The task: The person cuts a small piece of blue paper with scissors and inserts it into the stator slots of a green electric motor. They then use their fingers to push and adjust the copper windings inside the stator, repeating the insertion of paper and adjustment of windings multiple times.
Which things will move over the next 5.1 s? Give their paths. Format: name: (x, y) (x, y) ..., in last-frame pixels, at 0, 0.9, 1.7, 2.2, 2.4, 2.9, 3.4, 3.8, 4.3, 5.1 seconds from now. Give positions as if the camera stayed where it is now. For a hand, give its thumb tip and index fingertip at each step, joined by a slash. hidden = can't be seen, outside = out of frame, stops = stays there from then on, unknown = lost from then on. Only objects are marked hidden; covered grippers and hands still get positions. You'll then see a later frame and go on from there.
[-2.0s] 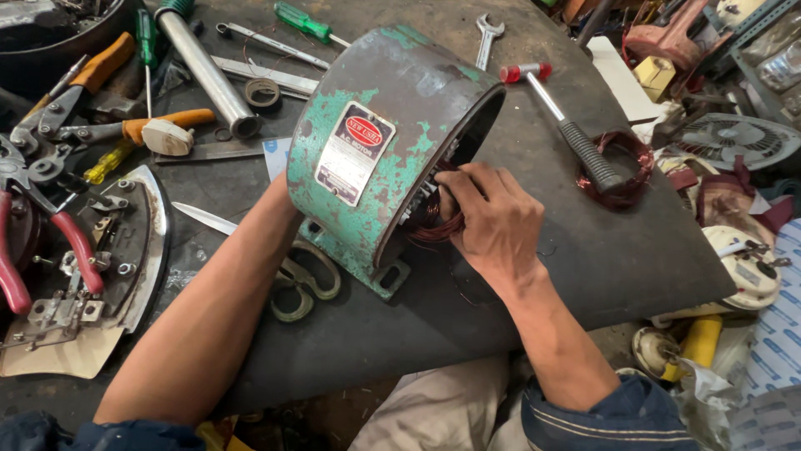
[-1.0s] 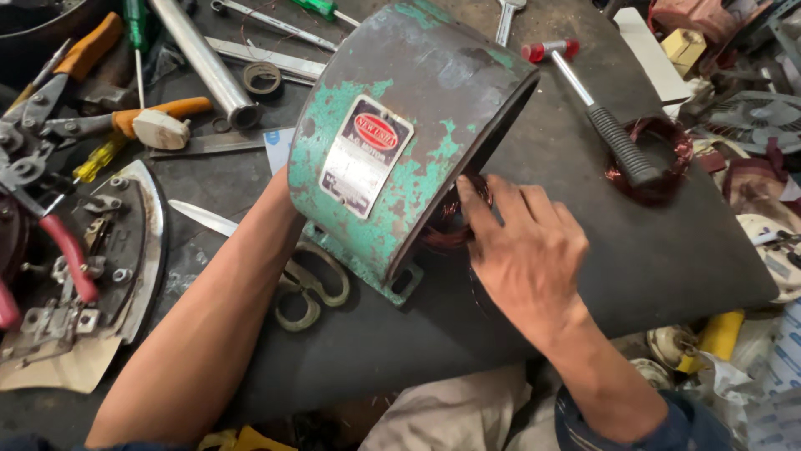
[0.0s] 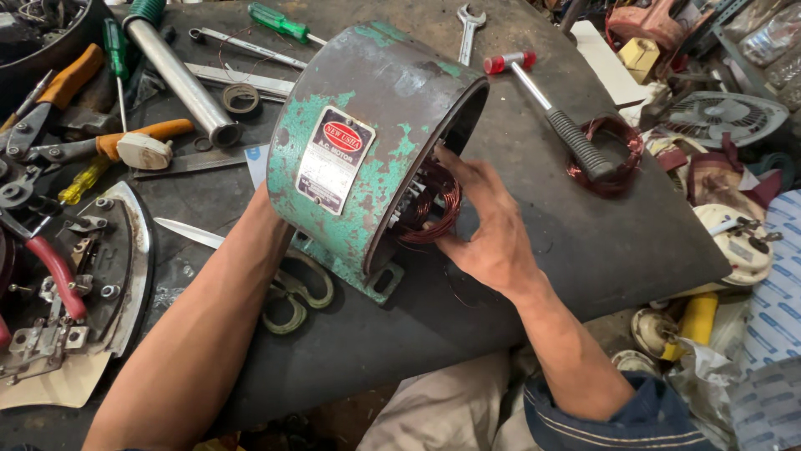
right hand: (436, 229)/(440, 151) (432, 240)/(454, 153) (434, 240)/(449, 160) (447, 237)/(453, 161) (459, 228)/(455, 157) (433, 183)/(438, 155) (432, 167)/(441, 143) (425, 170)/(443, 142) (439, 182)/(446, 157) (438, 185)/(447, 166)

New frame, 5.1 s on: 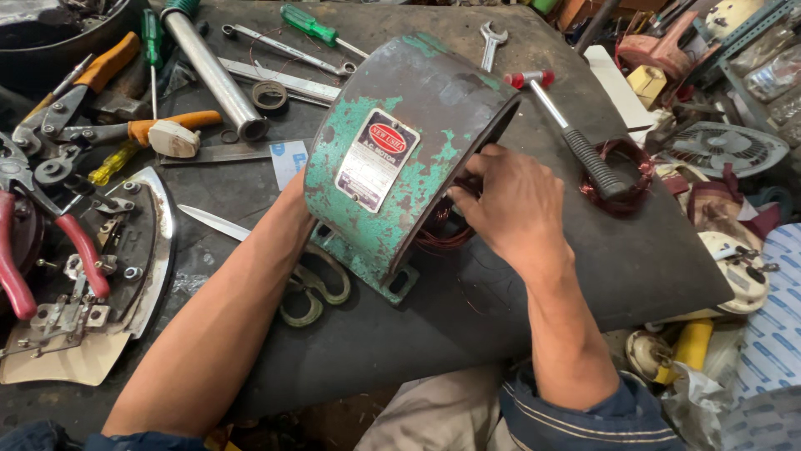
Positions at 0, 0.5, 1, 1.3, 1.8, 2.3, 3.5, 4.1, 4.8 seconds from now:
left hand: (369, 126)/(391, 125) (362, 123)/(384, 118) (361, 116)/(378, 115) (362, 118)/(378, 116) (352, 122)/(373, 118) (354, 126)/(375, 120) (364, 114)/(386, 112) (360, 122)/(381, 116) (363, 110)/(384, 114)
right hand: (452, 193)/(462, 176) (448, 186)/(463, 175) (443, 182)/(458, 161) (440, 178)/(456, 160) (443, 179)/(460, 165) (443, 183)/(456, 166) (443, 180)/(455, 150) (446, 176)/(454, 158) (450, 181)/(458, 166)

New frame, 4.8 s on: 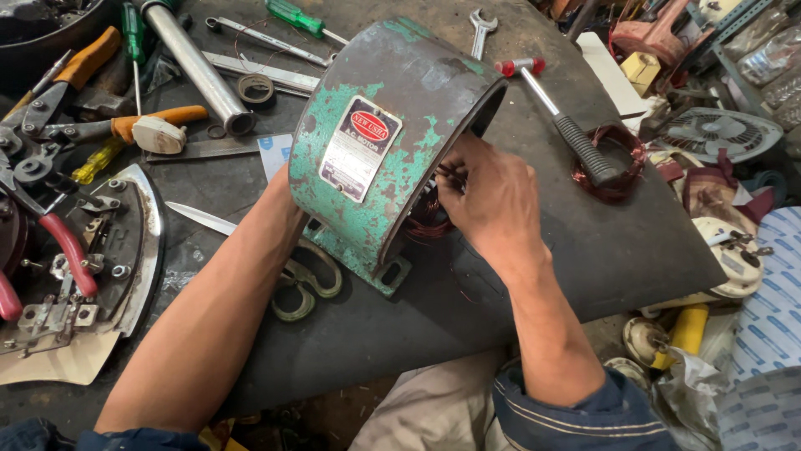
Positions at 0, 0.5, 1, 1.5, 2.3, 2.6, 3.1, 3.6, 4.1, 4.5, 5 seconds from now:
left hand: (354, 103)/(375, 106) (355, 104)/(379, 103) (346, 105)/(366, 106) (345, 106)/(360, 106) (358, 99)/(376, 99) (359, 103)/(380, 103) (343, 114)/(361, 112) (343, 116)/(361, 111) (340, 103)/(356, 107) (341, 100)/(357, 105) (341, 107)/(359, 111)
right hand: (442, 171)/(450, 156) (444, 169)/(452, 154) (435, 175)/(434, 153) (444, 182)/(420, 168) (444, 175)/(453, 152) (439, 170)/(448, 143) (439, 178)/(444, 157) (436, 181)/(441, 167) (437, 189)/(438, 174) (433, 182)/(435, 170) (442, 186)/(445, 175)

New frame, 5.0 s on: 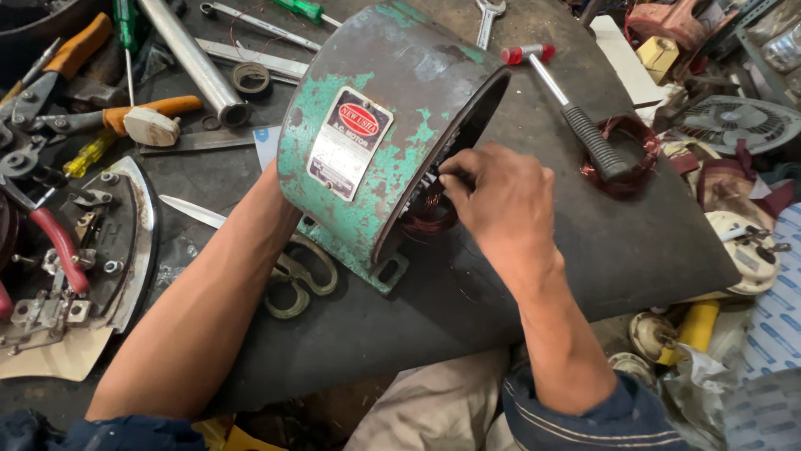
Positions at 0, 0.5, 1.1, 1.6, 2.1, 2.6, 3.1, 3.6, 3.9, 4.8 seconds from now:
green-handled scissors: (277, 257) (277, 257) (277, 257) (277, 257) (277, 257) (277, 257) (277, 257) (288, 258) (308, 291) (369, 322)
small blue and white paper: (267, 144) (267, 144) (267, 144) (267, 144) (267, 144) (267, 144) (267, 144) (288, 156) (285, 158) (236, 207)
left hand: (342, 96)/(361, 101) (343, 86)/(363, 88) (343, 87)/(365, 85) (349, 86)/(371, 83) (355, 89)/(377, 85) (366, 87)/(383, 79) (312, 152)/(298, 88) (307, 148)/(318, 79) (320, 156)/(311, 84) (262, 184)/(211, 95)
right hand: (444, 180)/(447, 168) (466, 192)/(466, 155) (434, 235)/(426, 216) (453, 181)/(449, 167) (454, 181)/(452, 168) (495, 178)/(495, 159) (388, 303)/(372, 289) (309, 345)/(301, 281) (340, 340)/(332, 301) (396, 349)/(388, 295)

